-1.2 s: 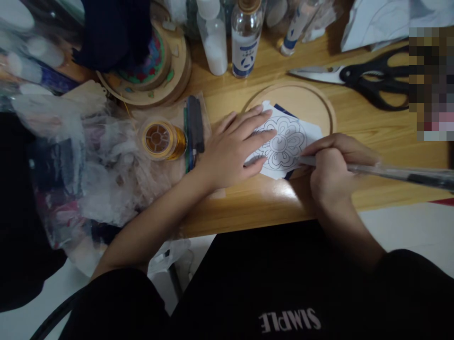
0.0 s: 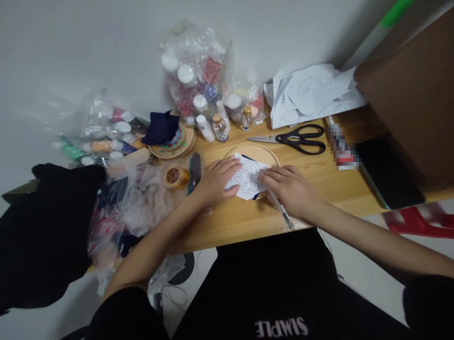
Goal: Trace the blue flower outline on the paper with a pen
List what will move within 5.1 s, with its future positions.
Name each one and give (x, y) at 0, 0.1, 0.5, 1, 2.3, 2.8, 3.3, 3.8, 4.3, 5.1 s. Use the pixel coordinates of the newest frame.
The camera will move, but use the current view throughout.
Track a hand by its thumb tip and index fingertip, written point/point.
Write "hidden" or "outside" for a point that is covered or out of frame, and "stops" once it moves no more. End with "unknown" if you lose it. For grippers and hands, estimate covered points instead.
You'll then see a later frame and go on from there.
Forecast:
clear gel pen with white grip: (279, 206) (280, 205) (277, 198) (276, 203) (297, 187) (290, 184) (289, 183) (287, 181) (286, 181) (289, 170)
right hand: (265, 188)/(255, 179) (264, 188)/(255, 179) (264, 184)/(263, 183) (262, 186)/(257, 183) (269, 172)/(262, 171) (267, 168)/(261, 169) stops

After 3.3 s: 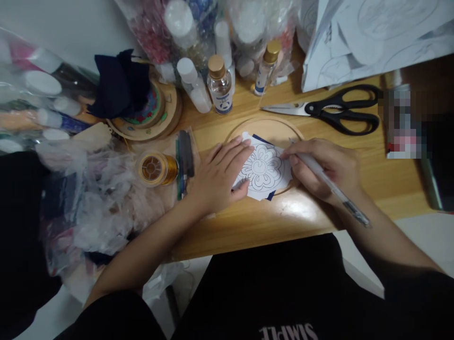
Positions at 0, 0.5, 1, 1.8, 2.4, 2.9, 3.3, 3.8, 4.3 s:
clear gel pen with white grip: (329, 184) (326, 182) (322, 181) (331, 165) (339, 153) (331, 152) (331, 151) (330, 151) (336, 150)
left hand: (243, 178)/(255, 149) (246, 178)/(263, 157) (247, 177)/(261, 158) (246, 177)/(255, 165) (246, 178)/(258, 166) stops

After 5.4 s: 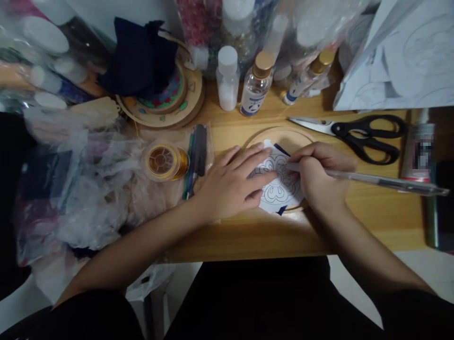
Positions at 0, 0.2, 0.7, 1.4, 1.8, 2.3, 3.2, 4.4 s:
clear gel pen with white grip: (363, 178) (360, 179) (362, 178) (357, 176) (357, 175) (355, 173) (364, 176) (362, 176)

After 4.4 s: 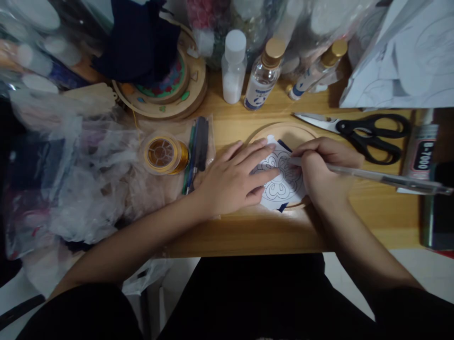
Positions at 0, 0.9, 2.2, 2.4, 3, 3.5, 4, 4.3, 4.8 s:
clear gel pen with white grip: (367, 175) (374, 173) stops
right hand: (302, 153)/(291, 156) (307, 154)/(297, 158) (310, 154)/(298, 159) stops

